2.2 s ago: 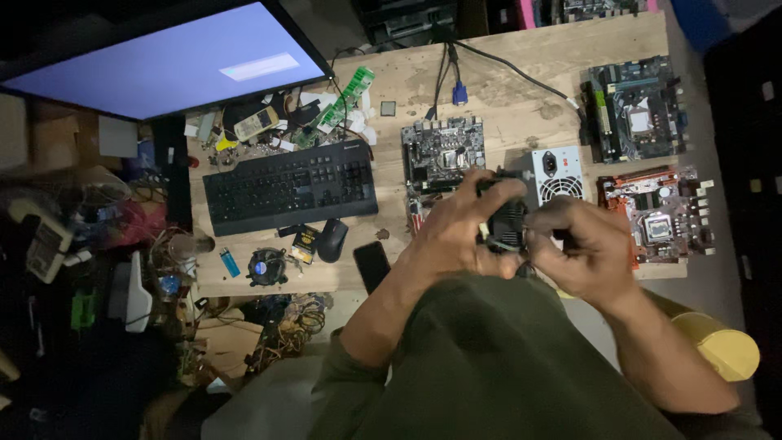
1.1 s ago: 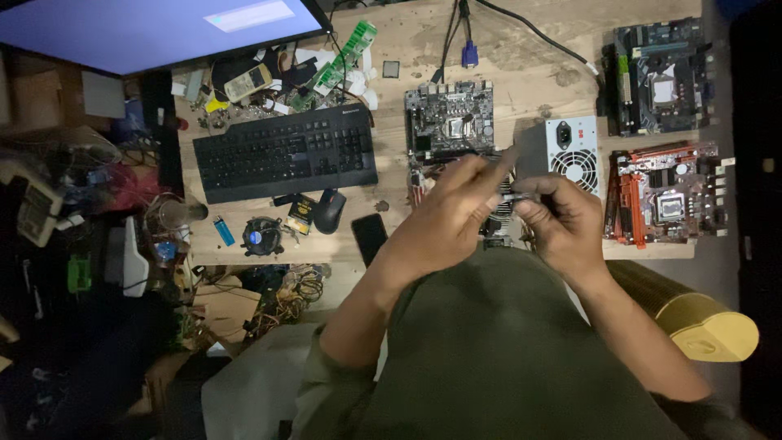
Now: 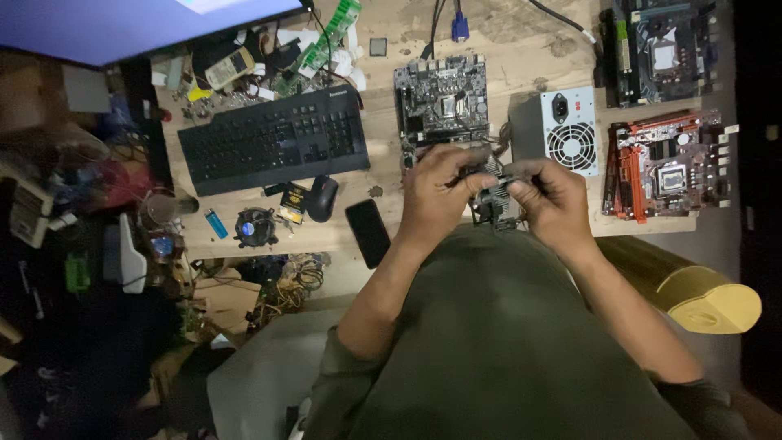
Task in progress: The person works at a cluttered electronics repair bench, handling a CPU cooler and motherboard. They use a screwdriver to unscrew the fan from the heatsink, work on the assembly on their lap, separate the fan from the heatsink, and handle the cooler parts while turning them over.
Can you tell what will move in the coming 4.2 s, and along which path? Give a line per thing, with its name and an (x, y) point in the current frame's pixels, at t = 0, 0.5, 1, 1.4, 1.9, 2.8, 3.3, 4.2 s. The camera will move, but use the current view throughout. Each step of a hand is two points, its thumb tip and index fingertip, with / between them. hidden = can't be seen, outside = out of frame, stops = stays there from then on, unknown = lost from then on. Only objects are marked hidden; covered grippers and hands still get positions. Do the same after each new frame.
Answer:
black CPU cooler with finned heatsink: (497, 196) (494, 179) (497, 183) (494, 183) (495, 183) (492, 186) (495, 226) (488, 247)
left hand: (493, 178)/(482, 152) (472, 187)/(488, 160) (482, 179)/(483, 163) (483, 179)/(482, 164) (482, 178)/(480, 166) (492, 183)/(488, 167) (486, 230)/(491, 209) (487, 240)/(485, 225)
right hand: (510, 184)/(510, 174) (517, 182)/(521, 172) (519, 184)/(524, 175) (517, 186)/(522, 175) (516, 183)/(520, 173) (510, 189)/(513, 180) (514, 231)/(517, 224) (508, 238)/(507, 234)

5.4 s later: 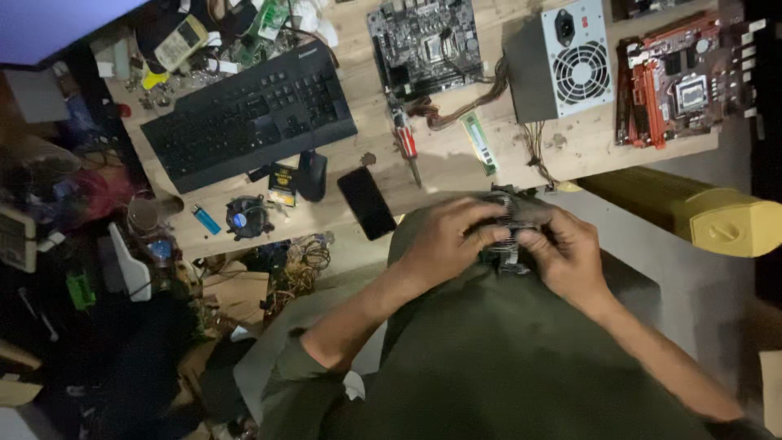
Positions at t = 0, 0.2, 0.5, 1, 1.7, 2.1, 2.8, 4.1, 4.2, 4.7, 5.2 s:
left hand: (501, 233)/(500, 209) (507, 235)/(504, 216) (504, 233)/(499, 219) (506, 229)/(502, 210) (488, 231)/(489, 228) (497, 226)/(498, 199) (506, 229)/(507, 212) (505, 226)/(500, 206) (504, 229)/(497, 213) (511, 202)/(490, 203) (502, 220)/(501, 204)
right hand: (519, 235)/(520, 222) (519, 235)/(522, 221) (519, 234)/(524, 224) (520, 230)/(525, 220) (530, 223)/(533, 217) (523, 229)/(525, 221) (538, 223)/(541, 220) (525, 221)/(531, 215) (522, 225)/(527, 220) (527, 222)/(530, 217) (540, 214)/(530, 206)

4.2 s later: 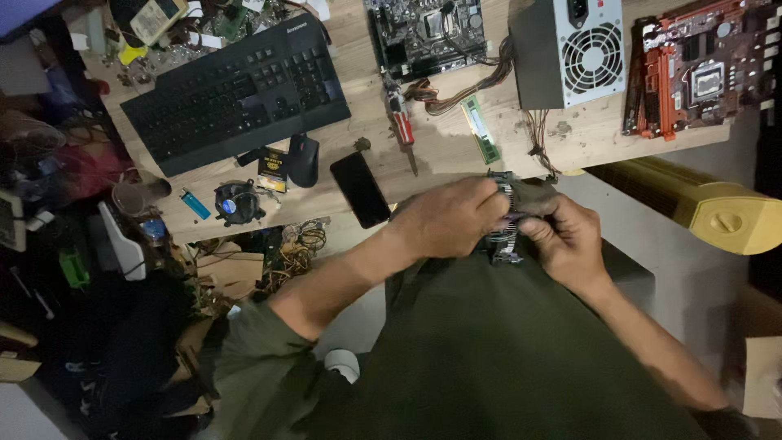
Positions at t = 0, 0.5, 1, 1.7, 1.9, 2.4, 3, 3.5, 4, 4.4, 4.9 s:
black CPU cooler with finned heatsink: (505, 218) (505, 215) (507, 213) (505, 212) (505, 213) (504, 213) (504, 207) (534, 194) (583, 170) (631, 163) (592, 192)
left hand: (500, 226)/(494, 210) (509, 200)/(487, 199) (499, 217)/(498, 200) (510, 220)/(504, 201) (506, 219)/(501, 200) (496, 209)/(482, 208) (491, 215)/(481, 192) (530, 216)/(538, 185) (567, 202)/(581, 170) (589, 181)/(622, 168) (564, 211)/(564, 192)
right hand: (520, 221)/(525, 216) (525, 218)/(528, 212) (539, 210)/(528, 201) (524, 220)/(519, 204) (518, 211)/(514, 203) (513, 212)/(513, 200) (525, 208)/(522, 195) (574, 184)/(564, 169) (634, 162)/(622, 142) (677, 163)/(666, 138) (633, 196)/(622, 180)

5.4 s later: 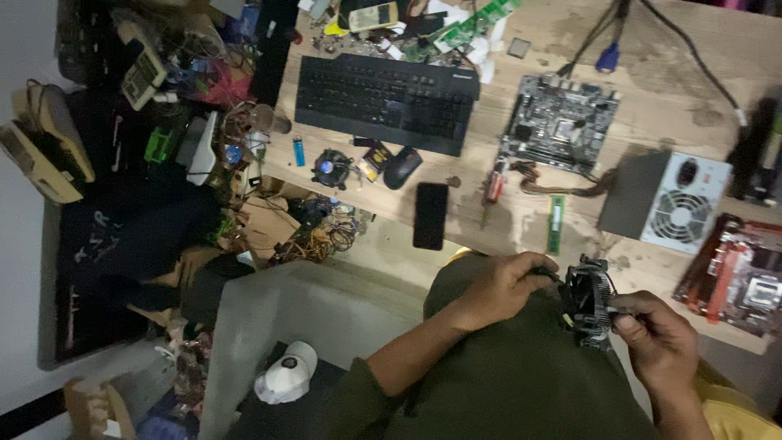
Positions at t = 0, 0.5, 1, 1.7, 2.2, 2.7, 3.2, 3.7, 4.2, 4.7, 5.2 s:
black CPU cooler with finned heatsink: (588, 302) (551, 276) (581, 226) (674, 323) (652, 367) (666, 320) (646, 284) (626, 277) (623, 270) (595, 209) (572, 228)
small black and white stick-shaped tool: hidden hidden hidden hidden hidden hidden hidden (395, 63) (396, 53) (432, 94) (489, 159)
left hand: (545, 279)/(550, 266) (518, 246)/(522, 234) (521, 206)/(532, 199) (521, 251)/(531, 247) (597, 231)/(604, 221) (556, 227)/(570, 213) (433, 69)/(426, 58) (444, 65)/(438, 64) (401, 42)/(399, 31) (576, 202)/(589, 186) (571, 225)/(598, 197)
right hand: (618, 318)/(615, 304) (575, 289)/(574, 277) (610, 246)/(615, 236) (711, 362)/(717, 358) (685, 390)/(683, 390) (692, 312)/(694, 309) (679, 300)/(683, 298) (661, 292)/(663, 294) (657, 287)/(655, 291) (640, 249)/(638, 238) (601, 254)/(603, 239)

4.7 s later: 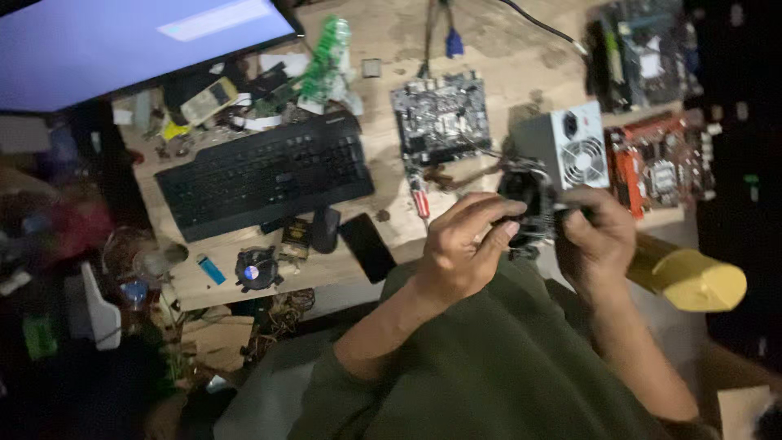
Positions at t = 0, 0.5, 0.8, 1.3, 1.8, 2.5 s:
black CPU cooler with finned heatsink: (527, 208) (519, 237) (517, 238) (517, 235) (522, 244) (524, 261)
small black and white stick-shaped tool: (317, 156) (410, 205) (492, 247) (488, 247) (488, 252) (513, 272)
left hand: (514, 224)/(517, 204) (521, 245)/(530, 210) (517, 245)/(521, 208) (526, 257)/(525, 231) (522, 259)/(522, 238) (533, 280)/(533, 263)
right hand: (577, 218)/(568, 204) (552, 243)/(544, 224) (549, 243)/(540, 226) (542, 244)/(536, 226) (544, 252)/(543, 231) (541, 268)/(545, 257)

